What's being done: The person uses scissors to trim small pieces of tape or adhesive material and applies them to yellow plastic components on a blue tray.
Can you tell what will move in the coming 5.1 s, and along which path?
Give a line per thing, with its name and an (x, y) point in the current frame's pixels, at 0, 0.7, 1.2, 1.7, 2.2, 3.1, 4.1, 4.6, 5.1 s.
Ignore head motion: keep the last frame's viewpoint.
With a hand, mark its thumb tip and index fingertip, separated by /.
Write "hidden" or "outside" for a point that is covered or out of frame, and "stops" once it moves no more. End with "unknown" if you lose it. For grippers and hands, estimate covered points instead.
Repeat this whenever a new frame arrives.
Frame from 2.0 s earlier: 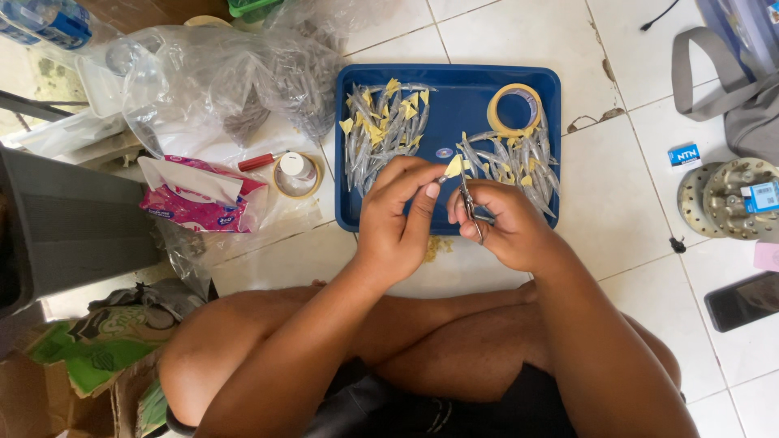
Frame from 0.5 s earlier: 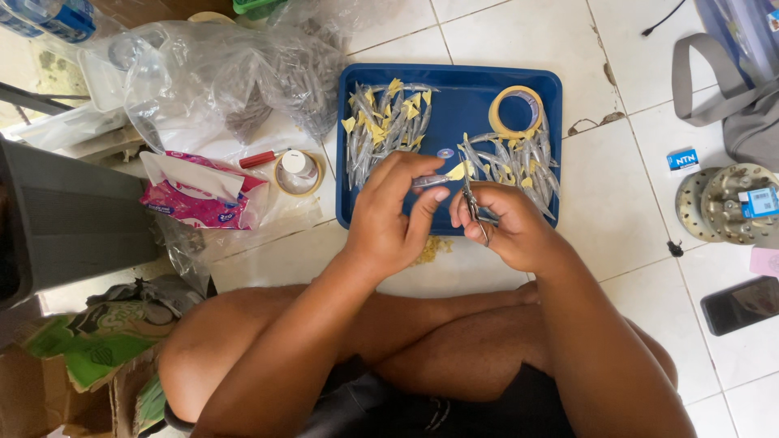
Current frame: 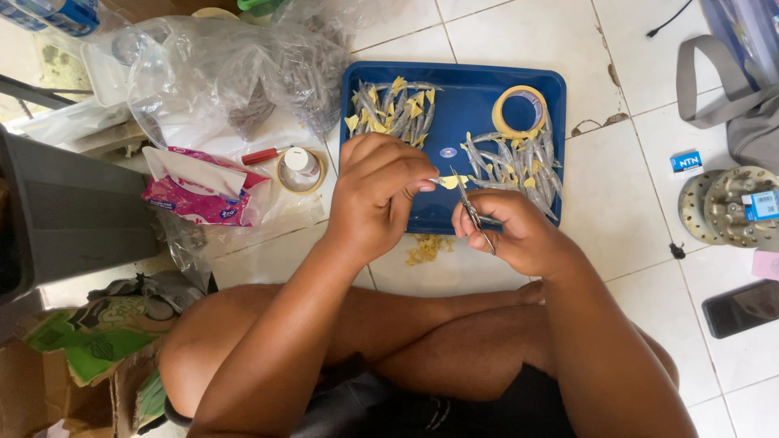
small metal scissors: (470, 209) (466, 217) (465, 224) (450, 244) (454, 244) (443, 250) (481, 193) (473, 188) (457, 189)
gray soft lure with yellow-taped tail: (431, 181) (429, 185) (428, 193) (413, 214) (418, 217) (388, 168) (447, 198) (448, 191) (431, 178)
left hand: (430, 173)/(439, 181) (429, 165)/(435, 183) (430, 173)/(434, 192) (422, 201)/(414, 215) (429, 208)/(426, 215) (380, 161)/(402, 169) (451, 196)/(454, 195) (444, 190)/(445, 190) (426, 175)/(429, 176)
right hand: (461, 238)/(471, 239) (458, 243)/(469, 246) (455, 251)/(469, 251) (442, 272)/(455, 275) (446, 273)/(457, 271) (458, 269)/(464, 276) (462, 196)/(465, 194) (458, 187)/(466, 196) (438, 194)/(442, 182)

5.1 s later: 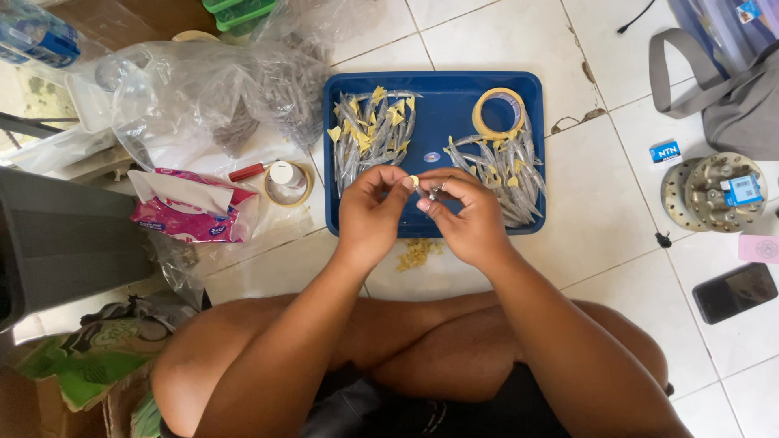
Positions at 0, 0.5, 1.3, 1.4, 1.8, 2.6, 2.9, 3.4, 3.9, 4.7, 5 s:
small metal scissors: (436, 192) (443, 197) (454, 205) (460, 201) (459, 191) (436, 206) stops
gray soft lure with yellow-taped tail: hidden hidden (382, 178) (382, 177) (399, 157) (414, 180) (420, 184) stops
left hand: (406, 181)/(409, 182) (345, 170)/(350, 168) (359, 192)/(360, 198) (367, 185)/(370, 178) (393, 156)/(409, 167) (413, 184)/(415, 167) stops
right hand: (417, 199)/(421, 187) (503, 175)/(507, 169) (471, 218)/(471, 211) (473, 213)/(472, 206) (468, 203)/(460, 188) (423, 234)/(421, 217) (420, 228)/(423, 217) (417, 230)/(422, 217) (419, 230)/(427, 219) (419, 229)/(431, 221) (420, 222)/(432, 216)

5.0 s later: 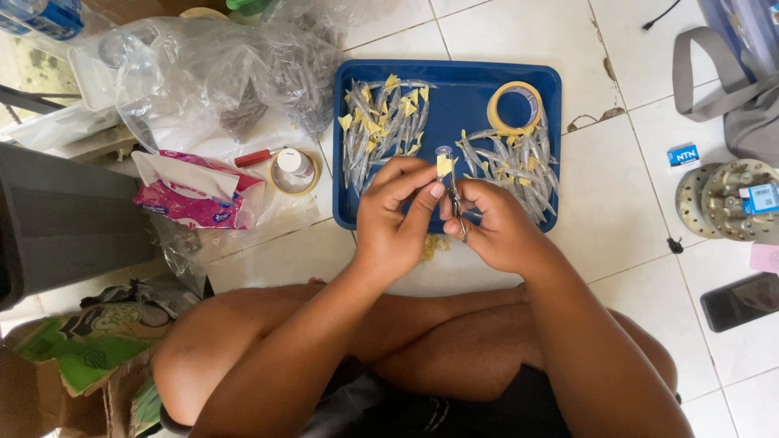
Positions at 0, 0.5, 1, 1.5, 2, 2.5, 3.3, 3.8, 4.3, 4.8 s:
small metal scissors: (455, 201) (461, 201) (462, 200) (461, 205) (461, 211) (458, 218) (454, 228) (455, 265) (497, 186) (494, 197)
gray soft lure with yellow-taped tail: (438, 180) (435, 177) (432, 177) (424, 181) (420, 182) (415, 188) (413, 196) (391, 202) (425, 182) (452, 209)
left hand: (435, 182)/(439, 164) (430, 178)/(443, 162) (423, 175)/(442, 165) (421, 176)/(434, 173) (421, 180)/(426, 184) (408, 162)/(421, 183) (399, 166)/(417, 196) (392, 185)/(395, 205) (421, 186)/(423, 180) (463, 211)/(463, 203)
right hand: (435, 219)/(447, 213) (442, 222)/(457, 216) (445, 225)/(460, 220) (448, 235)/(460, 228) (449, 238)/(460, 235) (448, 246)/(460, 244) (447, 251)/(458, 251) (454, 290)/(464, 286) (471, 190)/(471, 185) (466, 209)/(475, 201)

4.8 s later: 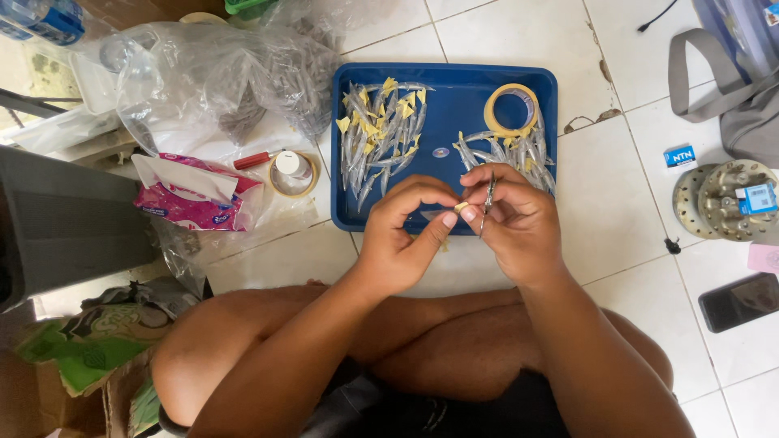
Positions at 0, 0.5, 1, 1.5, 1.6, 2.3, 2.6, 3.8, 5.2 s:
small metal scissors: (488, 198) (481, 200) (446, 194) (522, 165) (522, 175) (487, 183) (474, 187) (451, 205) (454, 203)
gray soft lure with yellow-taped tail: (448, 211) (448, 209) (429, 187) (482, 221) (482, 221) (482, 221) (482, 221) hidden hidden
gray soft lure with yellow-taped tail: hidden hidden hidden hidden hidden hidden (373, 167) (436, 182) (439, 182)
left hand: (457, 213)/(457, 204) (453, 208)/(453, 208) (426, 183)/(426, 181) (366, 144)/(364, 144) (360, 146)/(360, 145) (374, 190)/(376, 188) (371, 187)/(375, 182) (442, 187)/(442, 170) (447, 189)/(443, 171)
right hand: (461, 211)/(469, 203) (458, 204)/(461, 202) (432, 201)/(443, 194) (509, 178)/(519, 164) (523, 183)/(531, 170) (496, 199)/(492, 185) (482, 205)/(482, 188) (436, 235)/(441, 221) (436, 228)/(449, 219)

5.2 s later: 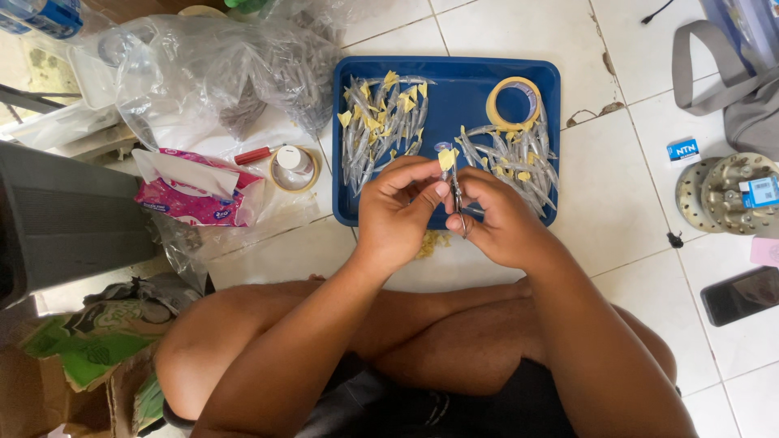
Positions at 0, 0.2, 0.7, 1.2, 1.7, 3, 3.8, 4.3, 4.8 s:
small metal scissors: (456, 196) (456, 193) (462, 199) (460, 194) (462, 194) (463, 200) (463, 214) stops
gray soft lure with yellow-taped tail: (442, 175) (441, 175) (447, 180) (443, 177) (437, 175) (425, 172) (422, 179) stops
left hand: (450, 182)/(446, 164) (446, 183)/(442, 165) (453, 184)/(449, 165) (444, 183)/(442, 164) (440, 180)/(444, 163) (409, 160)/(435, 166) (397, 156)/(432, 179) stops
right hand: (438, 222)/(452, 213) (439, 218)/(451, 214) (446, 223)/(449, 211) (445, 220)/(453, 214) (445, 218)/(453, 214) (450, 235)/(459, 226) stops

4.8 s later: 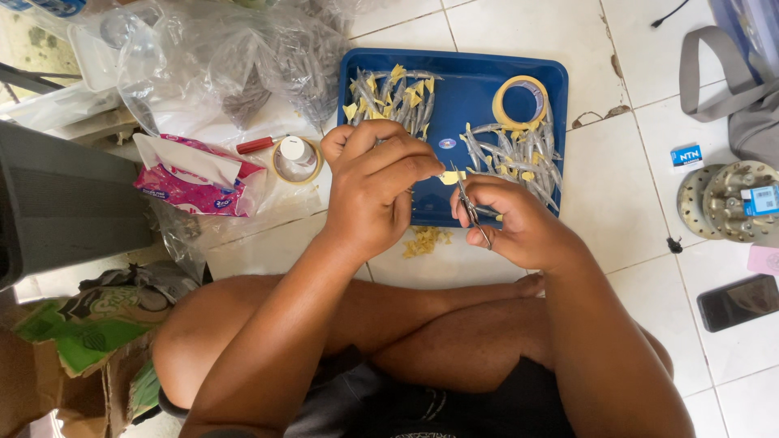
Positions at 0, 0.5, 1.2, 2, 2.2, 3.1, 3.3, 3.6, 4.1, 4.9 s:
small metal scissors: (470, 208) (467, 209) (443, 236) (458, 207) (471, 212) (508, 190) (506, 180) (449, 215) (445, 226) (490, 185)
gray soft lure with yellow-taped tail: (435, 175) (431, 178) (401, 203) (414, 199) (410, 178) (443, 198) (431, 207) (410, 178) (404, 170) (415, 174)
left hand: (408, 148)/(445, 173) (409, 150)/(445, 178) (393, 183)/(408, 206) (401, 176)/(419, 202) (399, 164)/(426, 174) (455, 193)/(456, 191) (442, 184)/(442, 184) (420, 166)/(423, 167) (415, 161)/(419, 164) (428, 167)/(437, 170)
right hand: (457, 237)/(464, 228) (456, 238)/(468, 228) (437, 265)/(447, 258) (445, 230)/(452, 218) (453, 253)/(457, 213) (469, 184)/(503, 175) (477, 182)/(504, 170) (438, 243)/(450, 214) (443, 251)/(449, 222) (458, 188)/(485, 172)

